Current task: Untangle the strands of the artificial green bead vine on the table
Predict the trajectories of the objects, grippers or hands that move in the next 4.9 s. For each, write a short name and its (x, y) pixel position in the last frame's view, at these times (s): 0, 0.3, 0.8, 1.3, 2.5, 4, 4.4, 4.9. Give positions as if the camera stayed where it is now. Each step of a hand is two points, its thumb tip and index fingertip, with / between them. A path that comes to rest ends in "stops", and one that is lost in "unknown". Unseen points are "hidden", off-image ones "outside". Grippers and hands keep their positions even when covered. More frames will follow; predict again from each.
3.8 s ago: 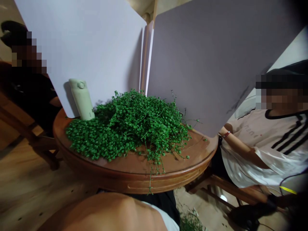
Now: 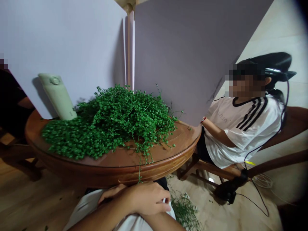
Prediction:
green bead vine strand: hidden hidden hidden hidden (152, 69) (159, 56) (159, 44) (166, 41)
left hand: (169, 210)/(168, 209) outside (141, 175)/(145, 168) (144, 163)/(146, 164) (157, 52)/(150, 58) (143, 108)/(137, 82) (141, 111)/(138, 99) (137, 109)/(137, 102)

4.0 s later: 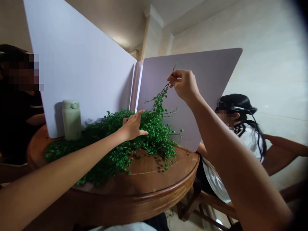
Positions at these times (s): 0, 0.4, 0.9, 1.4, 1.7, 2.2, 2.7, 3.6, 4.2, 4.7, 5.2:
green bead vine strand: (163, 95) (163, 87) (167, 84) (239, 32) (224, 42) (191, 50) (202, 52) outside (231, 3) hidden (136, 219)
left hand: (147, 132)/(144, 111) (144, 134)/(142, 123) (141, 132)/(140, 125) (141, 141)/(141, 132) (133, 146)/(140, 132) (138, 56)/(140, 50) (177, 13)/(168, 33) outside outside (156, 90)/(140, 106) (122, 228)/outside
right hand: (166, 75)/(169, 81) (170, 63)/(172, 72) (181, 53)/(181, 58) outside (218, 1)/(224, 1) outside/(199, 2) outside outside outside unknown

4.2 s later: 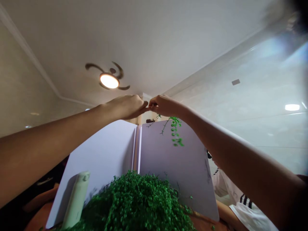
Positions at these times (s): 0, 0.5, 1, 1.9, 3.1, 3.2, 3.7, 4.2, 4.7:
green bead vine strand: (172, 125) (176, 209) outside outside outside outside outside outside outside
left hand: (148, 111)/(140, 113) (148, 178)/(143, 183) outside outside outside outside outside outside outside
right hand: (149, 109)/(151, 113) (152, 171)/(163, 186) outside outside outside outside outside outside outside

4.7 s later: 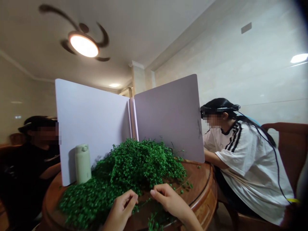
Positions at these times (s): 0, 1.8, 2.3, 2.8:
green bead vine strand: (154, 218) hidden (154, 204) hidden

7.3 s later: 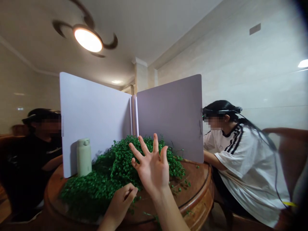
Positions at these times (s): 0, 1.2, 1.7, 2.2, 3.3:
green bead vine strand: (150, 217) hidden outside outside outside

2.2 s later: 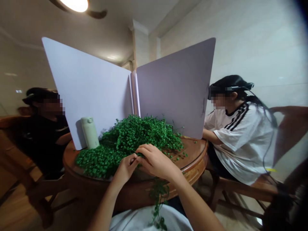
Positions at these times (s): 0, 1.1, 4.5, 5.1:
right hand: (138, 158)/(135, 154) (143, 171)/(146, 175) unknown

